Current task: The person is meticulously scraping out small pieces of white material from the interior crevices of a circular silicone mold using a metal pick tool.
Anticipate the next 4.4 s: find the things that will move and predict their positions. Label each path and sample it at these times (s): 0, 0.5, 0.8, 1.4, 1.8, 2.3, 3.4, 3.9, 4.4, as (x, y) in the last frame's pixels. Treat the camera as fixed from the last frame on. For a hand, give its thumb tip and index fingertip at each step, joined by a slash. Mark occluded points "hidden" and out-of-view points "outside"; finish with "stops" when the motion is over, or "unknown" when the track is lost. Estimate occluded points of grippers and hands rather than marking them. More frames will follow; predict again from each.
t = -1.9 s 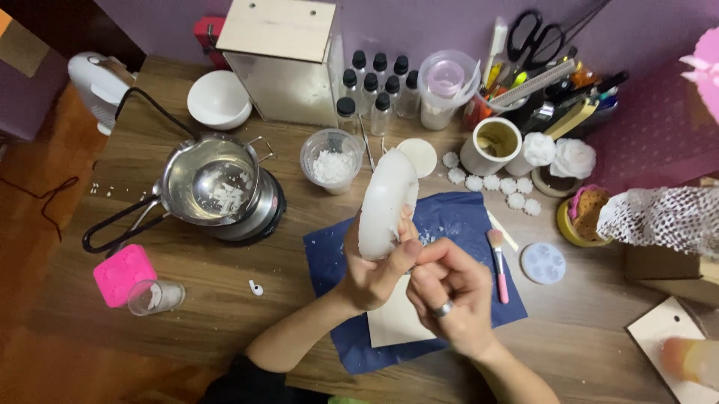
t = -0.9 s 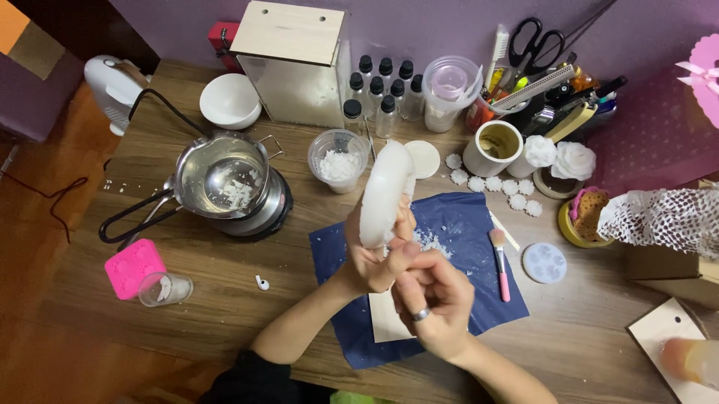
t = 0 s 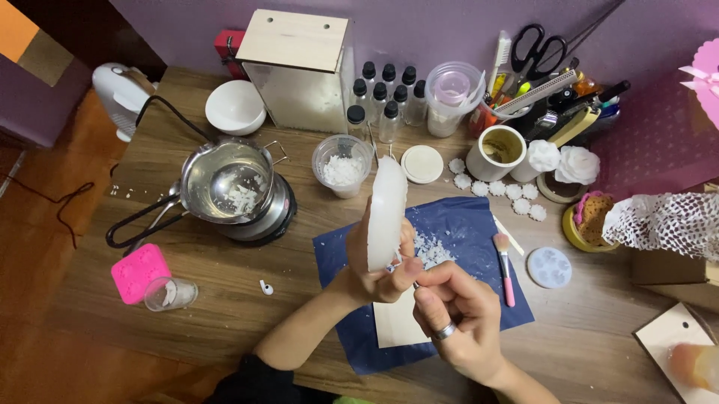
white translucent ring-shaped mold: (386, 213) (394, 209) (405, 212) (379, 197) (382, 200) (389, 200) (397, 230) (400, 221) (400, 223)
metal pick tool: (417, 285) (417, 262) (440, 247) (446, 267) (442, 266) (475, 252) (412, 291) (414, 282) (416, 283)
left hand: (420, 255)/(407, 238) (421, 264)/(414, 222) (428, 256)/(422, 235) (414, 249)/(420, 240) (418, 246)/(404, 234) (420, 260)/(435, 228) (441, 292)/(419, 277) (432, 282)/(426, 259) (437, 287)/(428, 262)
right hand: (420, 293)/(416, 290) (419, 267)/(417, 264) (447, 257)/(448, 255) (455, 277)/(456, 268) (446, 276)/(448, 267) (480, 261)/(481, 253) (429, 320)/(426, 305) (435, 310)/(426, 284) (435, 312)/(427, 295)

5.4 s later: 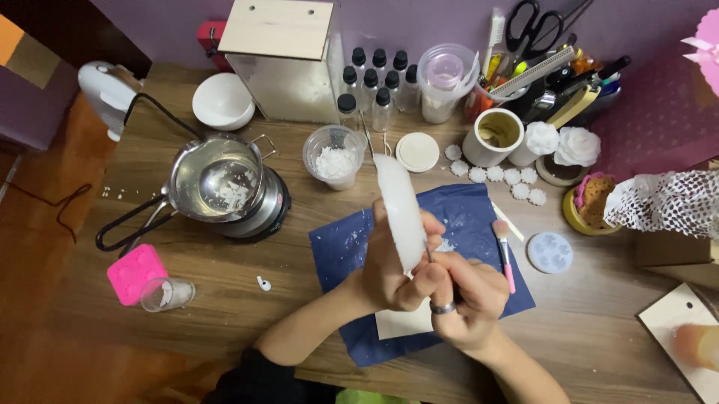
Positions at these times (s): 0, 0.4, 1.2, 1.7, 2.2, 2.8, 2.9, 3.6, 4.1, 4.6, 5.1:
white translucent ring-shaped mold: (401, 213) (374, 185) (396, 197) (405, 215) (402, 211) (400, 215) (399, 215) (400, 207) (397, 196) (385, 181) (401, 191)
metal pick tool: (430, 259) (436, 238) (451, 240) (433, 281) (419, 270) (419, 276) (421, 275) (431, 251) (434, 236) (434, 230) (466, 229)
left hand: (435, 268)/(431, 258) (424, 242)/(412, 210) (423, 236)/(426, 237) (434, 287)/(434, 253) (434, 271)/(424, 254) (432, 274)/(422, 253) (434, 274)/(424, 254) (428, 270)/(429, 247) (430, 250)/(432, 219) (417, 230)/(409, 208) (430, 219)/(431, 219)
right hand: (436, 270)/(423, 272) (437, 245)/(431, 249) (472, 263)/(454, 241) (446, 300)/(435, 270) (438, 301)/(433, 278) (441, 309)/(432, 282) (444, 306)/(430, 279) (440, 265)/(426, 246) (440, 251)/(432, 240) (448, 237)/(438, 240) (481, 230)/(474, 218)

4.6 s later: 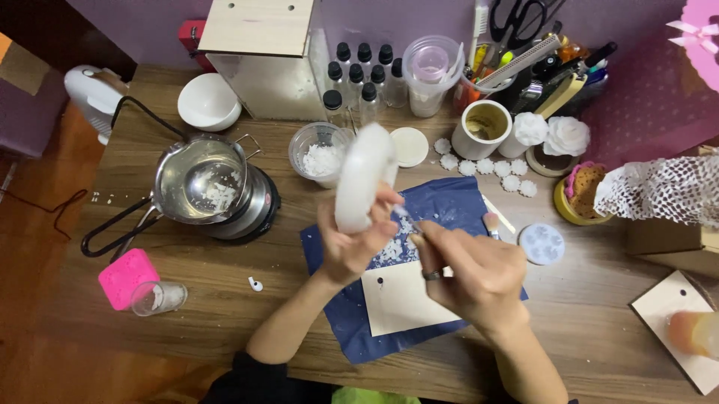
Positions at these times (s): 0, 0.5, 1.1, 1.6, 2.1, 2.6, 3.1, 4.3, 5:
white translucent ring-shaped mold: (365, 178) (381, 189) (392, 191) (380, 200) (368, 223) (360, 211) (369, 192) (378, 203) (389, 194)
metal pick tool: (413, 227) (446, 225) (474, 226) (404, 267) (405, 291) (396, 259) (436, 244) (411, 275) (405, 261)
left hand: (398, 227)/(390, 205) (411, 216)/(412, 216) (423, 231)/(420, 227) (410, 256)/(408, 239) (403, 282)/(400, 261) (372, 278)/(405, 233) (393, 240)/(401, 200) (338, 226)/(395, 245) (345, 210)/(398, 227)
right hand: (428, 234)/(418, 237) (461, 226)/(454, 214) (483, 233)/(484, 216) (423, 291)/(409, 262) (418, 315)/(411, 282) (406, 278)/(398, 253) (443, 258)/(436, 257) (427, 301)/(422, 285) (419, 281)/(412, 269)

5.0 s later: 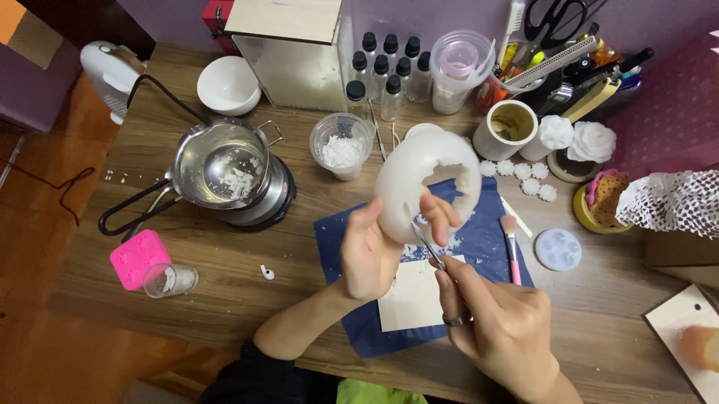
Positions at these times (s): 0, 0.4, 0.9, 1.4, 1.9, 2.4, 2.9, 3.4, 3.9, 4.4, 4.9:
white translucent ring-shaped mold: (426, 185) (412, 197) (407, 196) (404, 198) (394, 185) (378, 172) (400, 187) (399, 183) (394, 178) (381, 167) (375, 188)
metal pick tool: (434, 255) (425, 269) (433, 286) (422, 272) (414, 243) (413, 252) (425, 267) (421, 243) (421, 229) (419, 252) (420, 252)
left hand: (379, 199)/(432, 220) (460, 257)/(423, 241) (449, 255)/(424, 230) (439, 243)/(422, 240) (419, 210)/(412, 213) (416, 227)/(407, 192) (430, 234)/(415, 229) (427, 218)/(423, 226) (421, 211)/(415, 214) (403, 232)/(411, 196) (418, 231)/(412, 220)
right hand: (448, 276)/(440, 264) (447, 304)/(445, 284) (444, 303)/(438, 284) (436, 292)/(429, 276) (419, 254)/(419, 271) (421, 263)/(430, 278) (433, 278)/(434, 286) (428, 256)/(434, 277) (423, 239)/(425, 259) (431, 262)/(429, 263) (428, 261)/(418, 273)

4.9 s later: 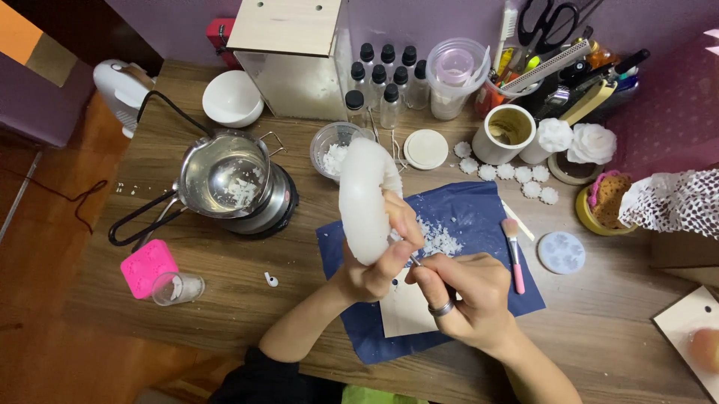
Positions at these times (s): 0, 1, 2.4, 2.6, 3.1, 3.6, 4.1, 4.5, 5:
white translucent ring-shaped mold: (367, 200) (382, 185) (402, 203) (402, 201) (384, 202) (400, 194) (401, 204) (394, 204) (380, 187)
metal pick tool: (415, 261) (476, 252) (417, 259) (418, 256) (409, 235) (432, 276) (426, 267) (420, 263) (415, 254)
left hand: (410, 241)/(404, 230) (417, 212)/(417, 217) (449, 273)/(432, 230) (447, 263)/(431, 218) (427, 230)/(414, 226) (442, 257)/(424, 232) (432, 243)/(423, 235) (420, 241)/(417, 230) (423, 230)/(406, 209)
right hand: (421, 270)/(414, 282) (479, 270)/(492, 265) (447, 302)/(436, 278) (451, 297)/(435, 279) (430, 265)/(420, 248) (446, 298)/(436, 284) (436, 285)/(427, 277) (427, 277)/(418, 271) (422, 272)/(414, 264)

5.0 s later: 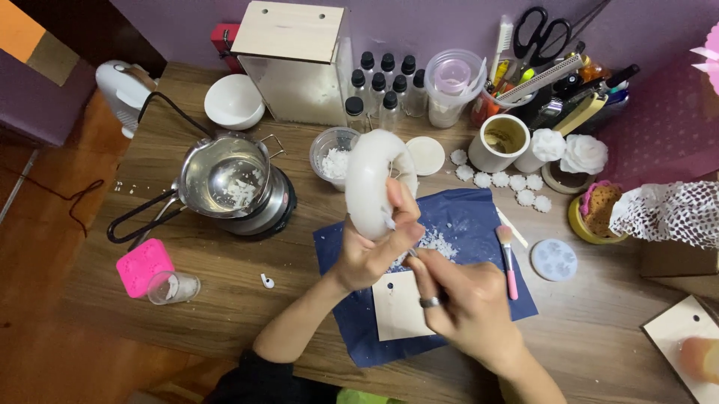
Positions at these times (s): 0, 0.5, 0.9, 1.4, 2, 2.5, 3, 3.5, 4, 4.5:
white translucent ring-shaped mold: (379, 184) (403, 193) (403, 191) (394, 190) (383, 184) (378, 181) (383, 185) (392, 187) (403, 206) (392, 200)
metal pick tool: (411, 251) (429, 270) (424, 258) (413, 243) (406, 233) (440, 237) (448, 235) (429, 268) (425, 277) (413, 257)
left hand: (420, 226)/(404, 206) (436, 247)/(416, 232) (430, 231)/(415, 225) (421, 217)/(404, 216) (414, 201)/(407, 200) (419, 226)/(415, 208) (417, 216)/(419, 219) (372, 229)/(417, 211) (442, 260)/(416, 250) (426, 227)/(407, 229)
right hand: (418, 269)/(410, 262) (441, 293)/(440, 300) (437, 279)/(428, 279) (419, 258)/(414, 265) (412, 240)/(403, 262) (456, 242)/(448, 244) (466, 240)/(454, 243) (439, 281)/(432, 269) (432, 296)/(426, 286) (420, 269)/(410, 266)

